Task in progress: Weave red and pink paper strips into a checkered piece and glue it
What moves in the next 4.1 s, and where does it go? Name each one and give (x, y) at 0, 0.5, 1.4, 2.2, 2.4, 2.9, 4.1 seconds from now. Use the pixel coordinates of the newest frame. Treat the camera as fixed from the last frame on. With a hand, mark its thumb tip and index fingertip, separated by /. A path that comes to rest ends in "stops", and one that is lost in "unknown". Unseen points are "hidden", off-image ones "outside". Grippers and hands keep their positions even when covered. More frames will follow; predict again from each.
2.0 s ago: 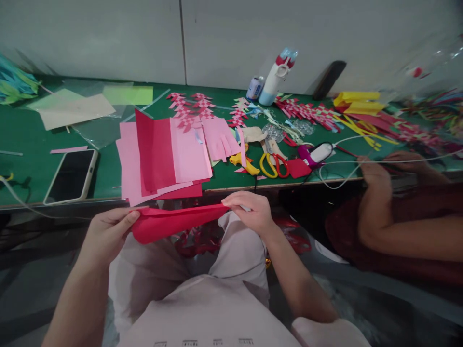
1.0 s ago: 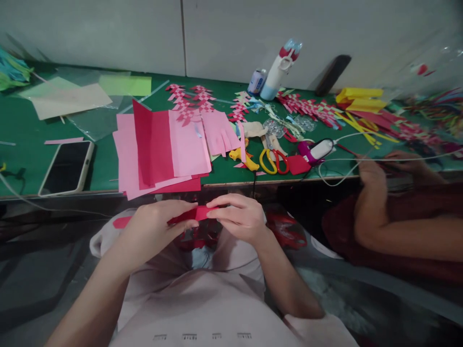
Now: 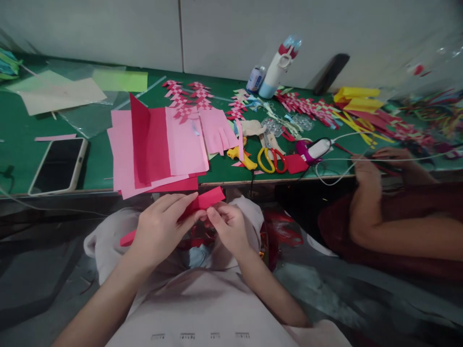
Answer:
red paper sheet: (187, 209) (190, 212) (178, 216) (180, 219) (192, 214) (189, 217) (180, 204)
left hand: (198, 209)/(197, 195) (198, 212)/(202, 199) (193, 211)/(195, 202) (196, 214)/(197, 218) (191, 215)/(193, 219) (182, 228)/(182, 216) (186, 213)/(187, 215)
right hand: (207, 208)/(201, 218) (204, 207)/(203, 220) (215, 202)/(218, 205) (209, 208)/(206, 212) (212, 207)/(210, 211) (229, 198)/(224, 199) (202, 212)/(195, 202)

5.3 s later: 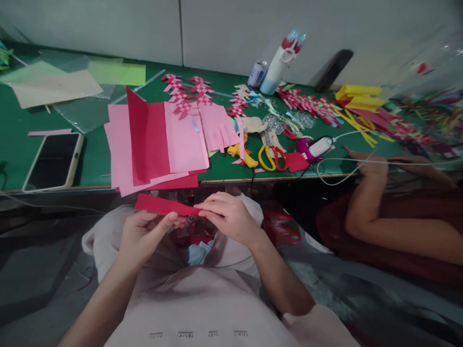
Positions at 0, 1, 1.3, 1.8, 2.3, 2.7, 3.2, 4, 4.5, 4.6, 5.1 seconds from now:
red paper sheet: (181, 208) (186, 211) (183, 225) (175, 216) (178, 224) (174, 225) (160, 225) (175, 230) (166, 232) (165, 230) (172, 219)
left hand: (178, 214)/(181, 220) (169, 213)/(157, 192) (173, 216)/(171, 216) (164, 207)/(161, 210) (173, 217)/(173, 217) (165, 213)/(164, 215) (131, 206)/(127, 208) (173, 217)/(171, 221) (138, 214)/(136, 216) (134, 215)/(132, 216) (130, 215)/(128, 215)
right hand: (200, 212)/(193, 209) (197, 211)/(192, 210) (189, 217)/(187, 218) (187, 209)/(184, 212) (184, 214)/(178, 217) (191, 213)/(189, 215) (219, 204)/(218, 209) (186, 217)/(184, 220) (216, 209)/(214, 214) (219, 207)/(218, 213) (224, 200)/(221, 202)

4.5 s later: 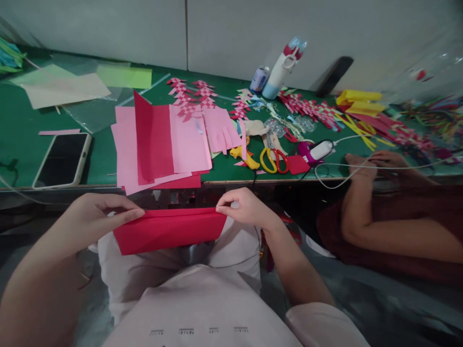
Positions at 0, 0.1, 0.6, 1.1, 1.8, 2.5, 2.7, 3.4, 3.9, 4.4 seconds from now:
red paper sheet: (170, 229) (169, 227) (176, 218) (169, 212) (187, 222) (189, 216) (191, 215) (194, 202) (204, 201) (208, 200)
left hand: (145, 211)/(141, 213) (141, 212)/(138, 214) (136, 212)/(133, 212) (131, 217)/(127, 216) (153, 241)/(163, 243) (158, 228)/(158, 225) (159, 227)/(160, 218) (157, 236)/(167, 236) (174, 238)/(180, 240) (187, 237)/(191, 239)
right hand: (218, 208)/(217, 213) (222, 207)/(220, 212) (226, 200)/(223, 201) (215, 202)/(215, 207) (223, 188)/(222, 200) (234, 187)/(234, 192) (235, 185)/(234, 189) (241, 181)/(241, 176) (238, 183)/(240, 175) (244, 185)/(244, 176)

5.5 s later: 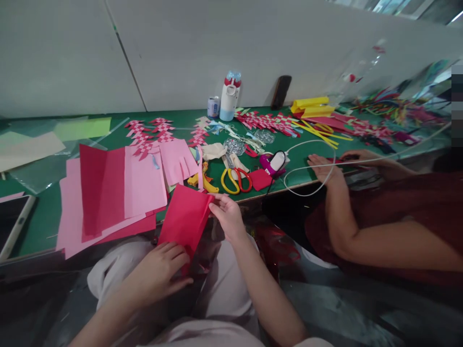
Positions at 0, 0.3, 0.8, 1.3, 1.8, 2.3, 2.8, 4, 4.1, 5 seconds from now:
red paper sheet: (185, 225) (186, 233) (180, 246) (165, 262) (159, 263) (159, 267) (168, 272) (176, 258) (177, 260) (183, 266)
left hand: (187, 273)/(186, 266) (180, 235)/(188, 230) (182, 219)/(186, 208) (176, 221)/(182, 213) (179, 225)/(182, 219) (176, 224)/(177, 218) (178, 220)/(178, 222) (181, 215)/(177, 216) (181, 215)/(179, 218) (178, 217)/(176, 218)
right hand: (208, 204)/(207, 195) (203, 211)/(198, 202) (191, 222)/(184, 210) (186, 225)/(184, 221) (184, 223)/(187, 221) (182, 225)/(184, 212) (179, 222)/(181, 218) (180, 215)/(183, 211) stops

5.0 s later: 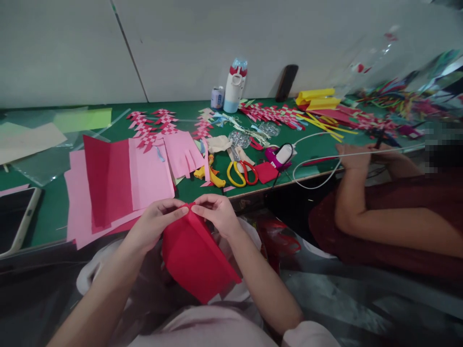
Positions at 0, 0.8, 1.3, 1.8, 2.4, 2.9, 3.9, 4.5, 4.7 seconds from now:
red paper sheet: (195, 255) (192, 255) (188, 252) (178, 252) (182, 238) (198, 238) (194, 235) (192, 233) (192, 232)
right hand: (190, 208)/(193, 205) (190, 209)/(192, 205) (189, 210)/(192, 206) (190, 212)/(193, 208) (188, 209)/(192, 207) (187, 214)/(190, 214) stops

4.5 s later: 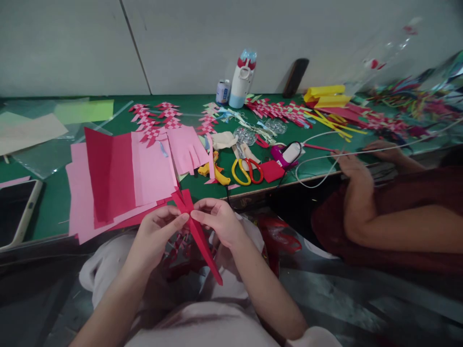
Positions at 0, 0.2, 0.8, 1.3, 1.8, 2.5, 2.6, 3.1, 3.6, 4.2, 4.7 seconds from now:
red paper sheet: (197, 232) (197, 231) (195, 232) (193, 229) (193, 232) (189, 226) (188, 224) (189, 222) (189, 219) (186, 213) (181, 182)
left hand: (188, 214)/(183, 217) (189, 215)/(184, 216) (188, 215)/(182, 214) (186, 212)/(179, 210) (185, 213)/(178, 212) (185, 213)/(179, 212) (186, 213)/(180, 212) (186, 213)/(180, 213) (187, 215)/(181, 214) (187, 215)/(182, 214) (182, 182)/(175, 182)
right hand: (190, 214)/(193, 210) (191, 213)/(194, 211) (189, 217)/(193, 211) (188, 217)/(191, 211) (188, 215)/(192, 211) (186, 219)/(190, 212) (186, 219)/(190, 213) (186, 219)/(191, 212) (187, 216)/(192, 212) (187, 218)/(194, 214) (181, 184)/(186, 183)

